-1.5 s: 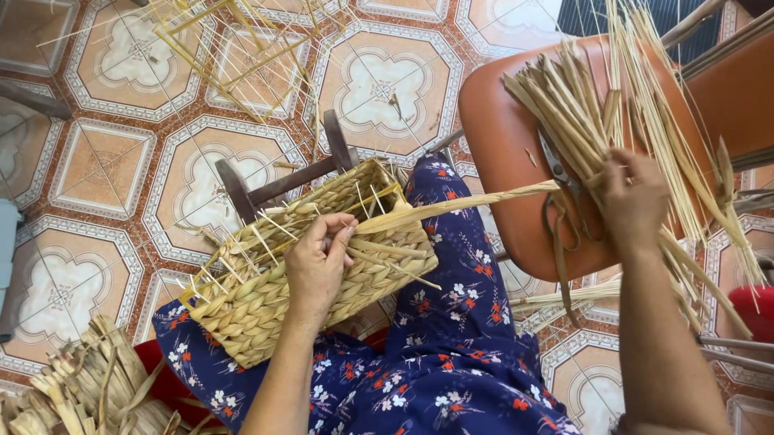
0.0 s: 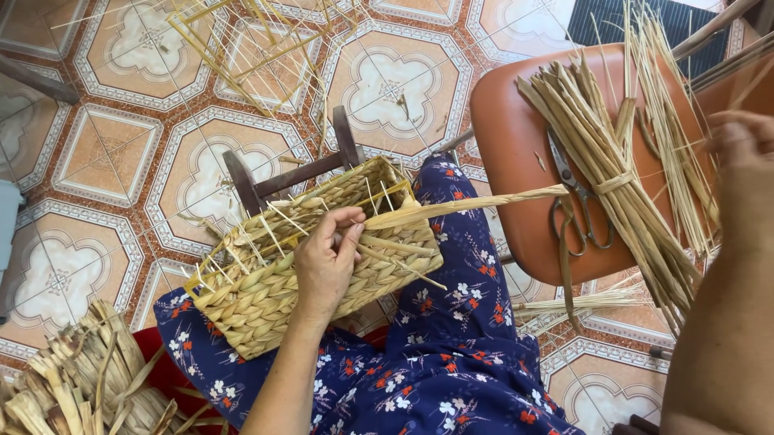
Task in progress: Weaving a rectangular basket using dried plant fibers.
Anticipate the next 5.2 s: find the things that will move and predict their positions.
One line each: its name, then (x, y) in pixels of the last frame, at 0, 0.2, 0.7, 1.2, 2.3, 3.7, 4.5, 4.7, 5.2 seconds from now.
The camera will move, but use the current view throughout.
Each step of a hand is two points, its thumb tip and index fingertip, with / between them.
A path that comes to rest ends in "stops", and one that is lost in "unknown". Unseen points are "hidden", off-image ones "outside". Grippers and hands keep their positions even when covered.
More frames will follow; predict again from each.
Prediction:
rectangular woven basket: (314, 260) (314, 258) (288, 267) (288, 267) (308, 257) (312, 253) (306, 255) (316, 254) (305, 259)
dried fiber strand: (472, 203) (478, 205) (478, 205) (478, 205) (486, 206) (472, 204) (509, 215) (508, 199) (403, 200)
thin pale stick: (714, 139) (510, 197) (476, 177) (226, 277) (369, 194) (368, 224) (381, 250) (371, 199) (356, 219)
left hand: (360, 228)/(358, 216) (379, 228)/(371, 210) (356, 185)/(387, 186) (184, 275)/(226, 281) (358, 255)/(363, 232) (363, 213)/(354, 211) (383, 224)/(380, 217) (387, 218)/(379, 224) (366, 218)/(364, 210)
right hand: (729, 132)/(713, 128) (590, 172)/(592, 171) (595, 184)/(592, 185) (576, 217)/(564, 200) (368, 171)/(359, 165) (426, 370)/(424, 361) (398, 211)/(394, 208) (393, 215)/(386, 202) (388, 219)/(394, 208)

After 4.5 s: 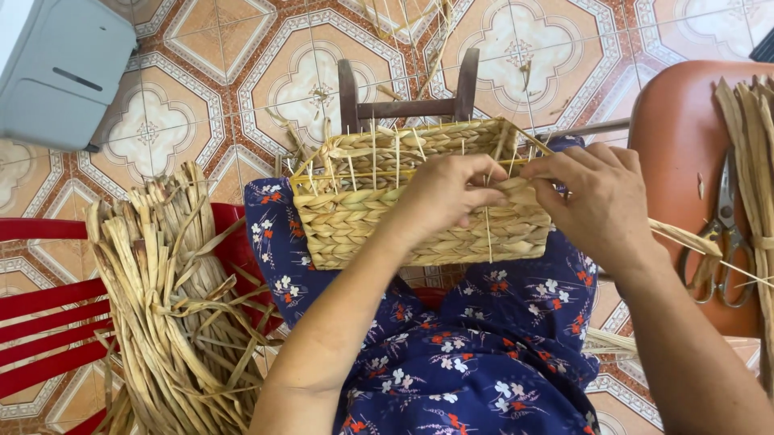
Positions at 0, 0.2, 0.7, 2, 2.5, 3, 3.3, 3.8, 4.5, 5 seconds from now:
dried fiber strand: (665, 230) (676, 212) (531, 174) (476, 223) stops
dried fiber strand: hidden hidden hidden hidden hidden hidden hidden (151, 283) (1, 319) (444, 259)
thin pale stick: (487, 217) (492, 160) (476, 176) (467, 131) stops
left hand: (503, 192)/(500, 183) (502, 186)/(489, 190) (488, 178)/(488, 170) (467, 42)/(480, 14) (404, 184)/(410, 163) (461, 128)/(474, 94) (454, 136)/(467, 101) (165, 257)/(156, 262) outside (493, 242)/(497, 226)
right hand: (535, 183)/(532, 178) (542, 185)/(542, 169) (504, 188)/(514, 178) (272, 426)/(257, 421) unknown

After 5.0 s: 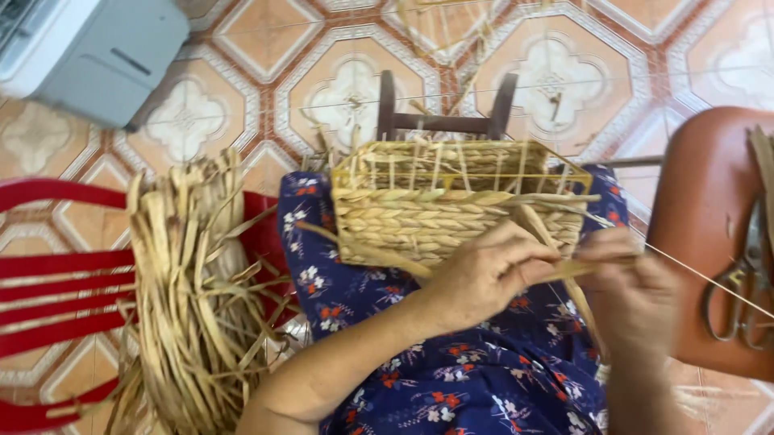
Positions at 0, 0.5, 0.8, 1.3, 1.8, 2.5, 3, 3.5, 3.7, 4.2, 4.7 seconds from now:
dried fiber strand: (571, 288) (577, 281) (579, 283) (579, 283) (563, 215) (632, 158) (609, 246) (651, 247) (739, 250) (716, 248) (662, 246)
dried fiber strand: (484, 272) (564, 195) (709, 250) (707, 240) (733, 239) (693, 226) (643, 219) (667, 226) (733, 244) (697, 240) (648, 185)
left hand: (542, 260)/(545, 246) (535, 201)/(532, 187) (535, 202)/(533, 194) (536, 209)/(534, 206) (540, 189)/(542, 188) (549, 185)/(546, 187) (560, 191)/(566, 194) (566, 184)/(564, 182) (579, 208)/(579, 191) (582, 199)/(567, 198) (577, 199)/(567, 197)

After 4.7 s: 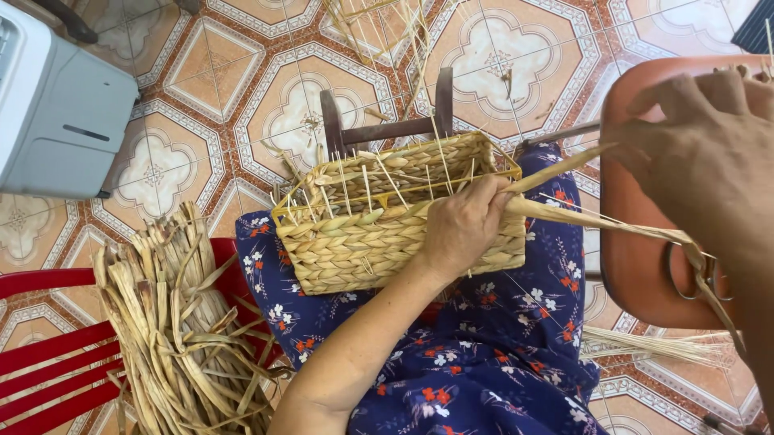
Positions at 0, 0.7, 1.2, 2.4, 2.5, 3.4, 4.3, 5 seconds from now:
rectangular woven basket: (402, 215) (397, 213) (401, 212) (398, 211) (399, 217) (395, 214) (402, 214) (421, 223)
dried fiber strand: (599, 222) (561, 236) (559, 237) (571, 242) (573, 245) (540, 195) (607, 189) (541, 189)
dried fiber strand: (574, 163) (507, 97) (451, 186) (627, 174) (623, 186) (617, 135) (633, 134) (556, 184)
thin pale stick: (629, 226) (629, 226) (629, 226) (629, 226) (629, 226) (629, 226) outside outside
left hand: (510, 191)/(501, 191) (507, 215)/(501, 201) (503, 202)/(496, 199) (482, 211)/(490, 189) (489, 207)/(498, 188) (517, 183)/(519, 182) (526, 172)/(517, 165) (456, 167)/(447, 170)
right hand: (611, 159)/(623, 142) (527, 189)/(524, 176) (526, 161)/(527, 154) (709, 154)/(704, 149) (701, 167)/(692, 165) (524, 186)/(527, 184) outside/(769, 166) (557, 209)/(558, 181)

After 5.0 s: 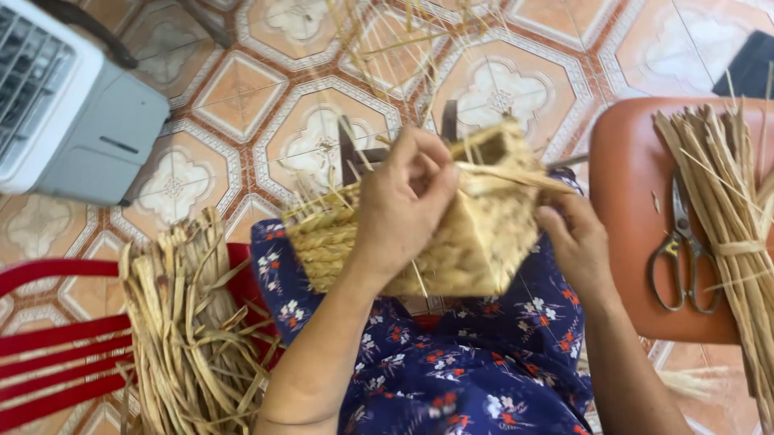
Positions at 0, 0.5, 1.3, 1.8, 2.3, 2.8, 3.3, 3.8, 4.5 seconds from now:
rectangular woven basket: (417, 217) (452, 263) (380, 280) (379, 269) (369, 275) (368, 273) (386, 264) (378, 267) (369, 264)
dried fiber strand: (520, 181) (456, 259) (401, 276) (369, 313) (399, 339) (371, 307) (472, 295) (426, 306) (420, 333)
dried fiber strand: (532, 178) (551, 247) (458, 367) (436, 314) (375, 287) (363, 295) (367, 283) (396, 248) (321, 274)
left hand: (450, 161)/(442, 163) (352, 243)/(339, 232) (319, 301)/(314, 288) (320, 287)/(324, 280) (338, 292)/(340, 269) (309, 279)/(316, 273) (346, 285)/(343, 282) (349, 301)/(344, 293) (345, 302)/(335, 298)
right hand: (538, 215)/(539, 192) (580, 212)/(556, 188) (455, 259)/(450, 247) (358, 280)/(351, 266) (385, 290)/(392, 265) (376, 334)/(375, 314) (364, 281)/(372, 279) (435, 237)/(431, 221) (361, 227)/(354, 225)

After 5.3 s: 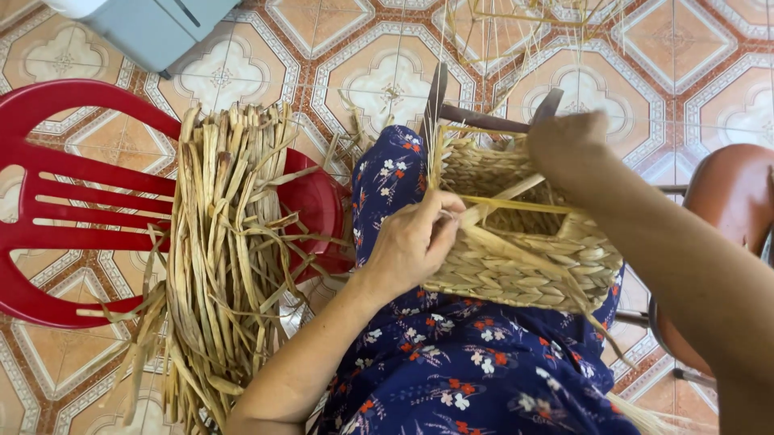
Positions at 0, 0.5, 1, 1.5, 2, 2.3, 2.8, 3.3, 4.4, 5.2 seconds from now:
dried fiber strand: (550, 272) (553, 281) (553, 281) (509, 243) (494, 218) (495, 213) (477, 216) (468, 209) (523, 226) (482, 221)
dried fiber strand: (514, 191) (517, 223) (510, 220) (375, 193) (345, 239) (384, 329) (423, 337) (419, 334) (433, 332) (433, 332)
left hand: (460, 228)/(456, 216) (470, 228)/(464, 211) (500, 235)/(478, 235) (400, 179)/(425, 182) (463, 227)/(469, 219) (474, 251)/(482, 233) (448, 214)/(442, 213) (449, 206)/(434, 202) (448, 218)/(439, 215) (439, 229)/(437, 230)
right hand: (546, 151)/(547, 125) (532, 225)/(526, 229) (564, 181)/(554, 172) (499, 260)/(510, 243) (506, 220)/(509, 196) (488, 206)/(479, 193) (489, 214)/(459, 175) (464, 206)/(460, 188) (535, 172)/(522, 161) (545, 159)/(531, 157)

